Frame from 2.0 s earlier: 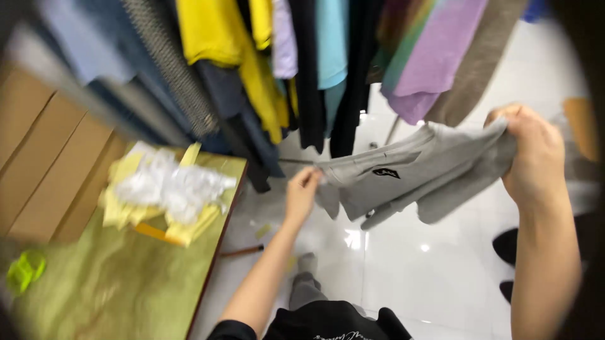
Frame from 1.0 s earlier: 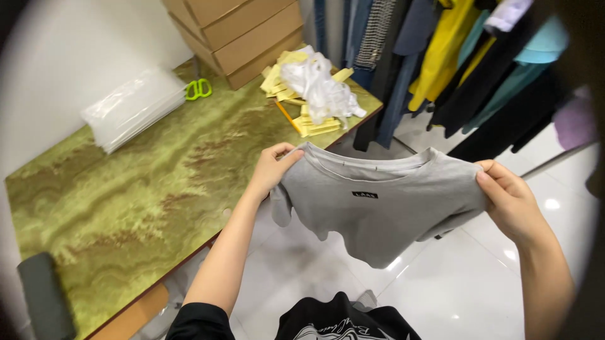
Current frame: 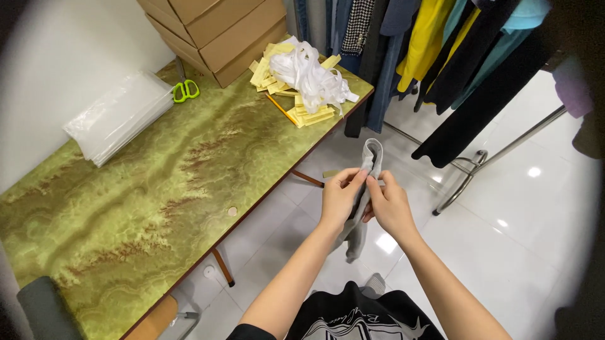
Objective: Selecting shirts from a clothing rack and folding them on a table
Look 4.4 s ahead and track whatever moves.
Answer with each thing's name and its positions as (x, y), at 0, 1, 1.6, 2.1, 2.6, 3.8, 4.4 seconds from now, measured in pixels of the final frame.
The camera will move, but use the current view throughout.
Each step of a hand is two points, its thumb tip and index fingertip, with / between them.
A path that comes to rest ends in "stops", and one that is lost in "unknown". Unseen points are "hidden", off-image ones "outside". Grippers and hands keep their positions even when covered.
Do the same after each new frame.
light gray T-shirt: (363, 198) (370, 211) (378, 202) (396, 195) (432, 192) (269, 219) (101, 222)
left hand: (367, 171)/(368, 171) (374, 170)/(379, 164) (373, 171)/(375, 160) (371, 187)/(370, 178) (340, 192)/(337, 189) (180, 302)/(178, 304) outside
right hand: (369, 178)/(366, 183) (382, 166)/(383, 165) (396, 157)/(397, 155) (398, 151)/(407, 143) (492, 124)/(508, 122) (257, 142)/(259, 131) (28, 130)/(40, 121)

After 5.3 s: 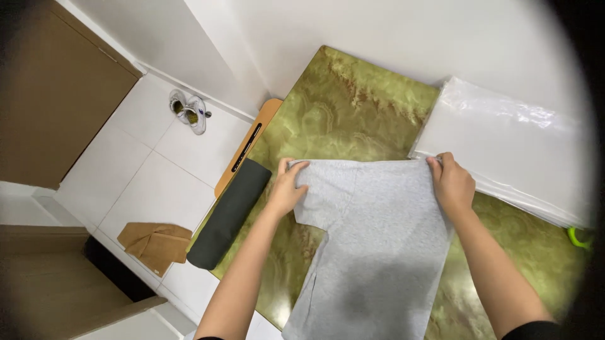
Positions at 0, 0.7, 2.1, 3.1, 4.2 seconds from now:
light gray T-shirt: (378, 246) (378, 246) (388, 252) (379, 269) (370, 277)
left hand: (306, 190)/(308, 165) (315, 196)/(306, 162) (382, 181)/(390, 172) (378, 203)/(382, 192) (361, 213)/(368, 199)
right hand: (429, 159)/(438, 164) (323, 239)/(329, 211) (444, 208)/(452, 196) (441, 224)/(444, 209) (423, 243)/(427, 225)

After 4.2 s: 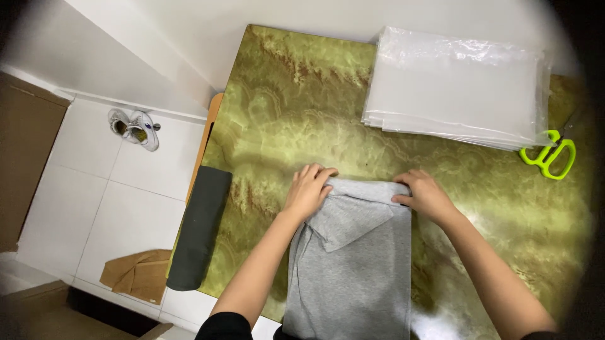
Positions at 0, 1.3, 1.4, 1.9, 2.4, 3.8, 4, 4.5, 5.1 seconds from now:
light gray T-shirt: (354, 247) (349, 280) (348, 285) (347, 286) (349, 271) (344, 301) (346, 290) (348, 297) (345, 273)
left hand: (331, 189)/(335, 173) (315, 237)/(321, 229) (311, 245)/(321, 238) (317, 250)/(314, 216) (316, 216)/(321, 209) (318, 278)/(316, 253) (316, 268)/(315, 246) (320, 294)/(310, 281) (332, 282)/(323, 253)
right hand: (396, 200)/(396, 182) (398, 249)/(395, 241) (397, 256)/(394, 250) (386, 265)/(392, 229) (395, 227)/(394, 214) (371, 295)/(368, 261) (374, 269)/(370, 245) (374, 286)/(378, 254) (377, 282)/(383, 271)

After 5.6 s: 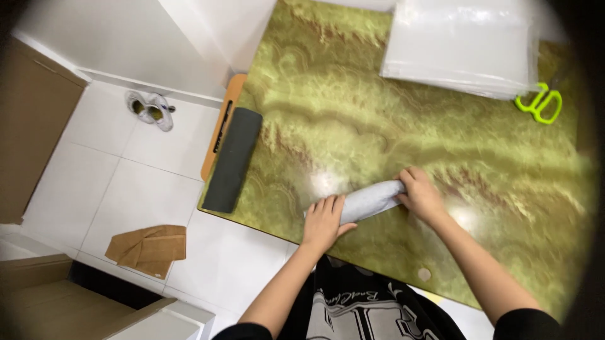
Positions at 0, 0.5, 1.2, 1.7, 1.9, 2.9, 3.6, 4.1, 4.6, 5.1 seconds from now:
light gray T-shirt: (367, 201) (307, 171) (262, 152) (257, 155) (258, 156) hidden hidden hidden hidden hidden
left hand: (354, 225)/(342, 196) (287, 205)/(291, 182) (258, 188)/(249, 167) (250, 184)/(229, 171) (251, 192)/(232, 173) outside outside unknown
right hand: (398, 198)/(396, 180) (331, 181)/(314, 157) (290, 169)/(257, 149) (287, 181)/(270, 145) (301, 191)/(293, 167) outside unknown

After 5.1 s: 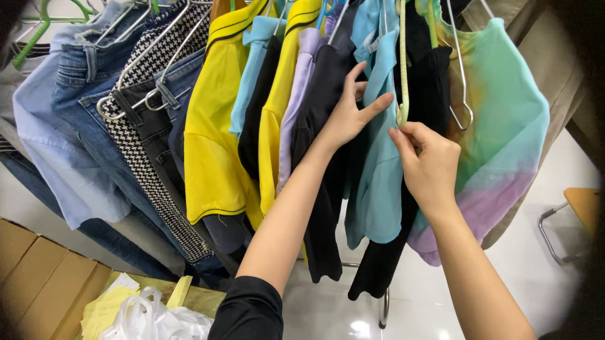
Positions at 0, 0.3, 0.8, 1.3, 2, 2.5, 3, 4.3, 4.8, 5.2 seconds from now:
light blue polo shirt: (380, 151) (373, 154) (365, 172) (370, 185) (396, 273) (411, 274) (436, 316) outside outside outside
left hand: (393, 99)/(364, 65) (385, 107)/(382, 98) (364, 144)/(367, 134) (377, 147)/(356, 128) (418, 243)/(394, 242) (337, 221)/(349, 220) outside outside outside outside
right hand: (394, 130)/(395, 130) (386, 131)/(388, 135) (371, 146)/(368, 148) (387, 162)/(384, 156) (435, 250)/(437, 222) (475, 241)/(468, 251) (523, 290)/(528, 299) outside outside outside

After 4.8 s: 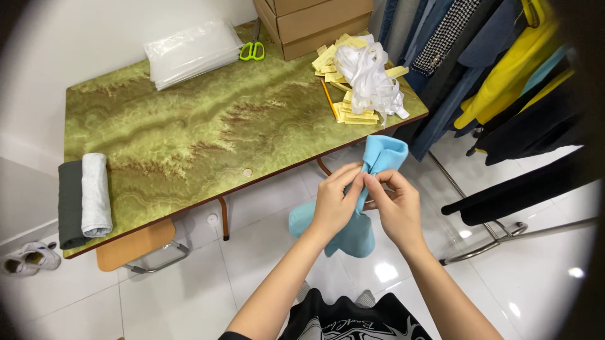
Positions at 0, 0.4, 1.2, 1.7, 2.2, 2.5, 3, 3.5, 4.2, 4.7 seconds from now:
light blue polo shirt: (361, 203) (358, 202) (354, 209) (351, 202) (370, 210) (377, 201) (390, 186) (413, 175) (377, 194) (350, 183)
left hand: (363, 171)/(372, 167) (373, 182)/(369, 158) (357, 176)/(370, 170) (348, 167)/(355, 155) (361, 187)/(343, 163) (342, 194)/(338, 180) (327, 201)/(327, 185) (312, 169)/(310, 169) (287, 171)/(288, 171) (256, 172)/(270, 181)
right hand: (369, 177)/(370, 184) (374, 171)/(365, 169) (377, 183)/(381, 172) (364, 172)/(375, 147) (363, 173)/(374, 146) (387, 168)/(390, 150) (435, 153)/(439, 134) (466, 138)/(482, 120) (447, 173)/(455, 159) (409, 150)/(424, 137)

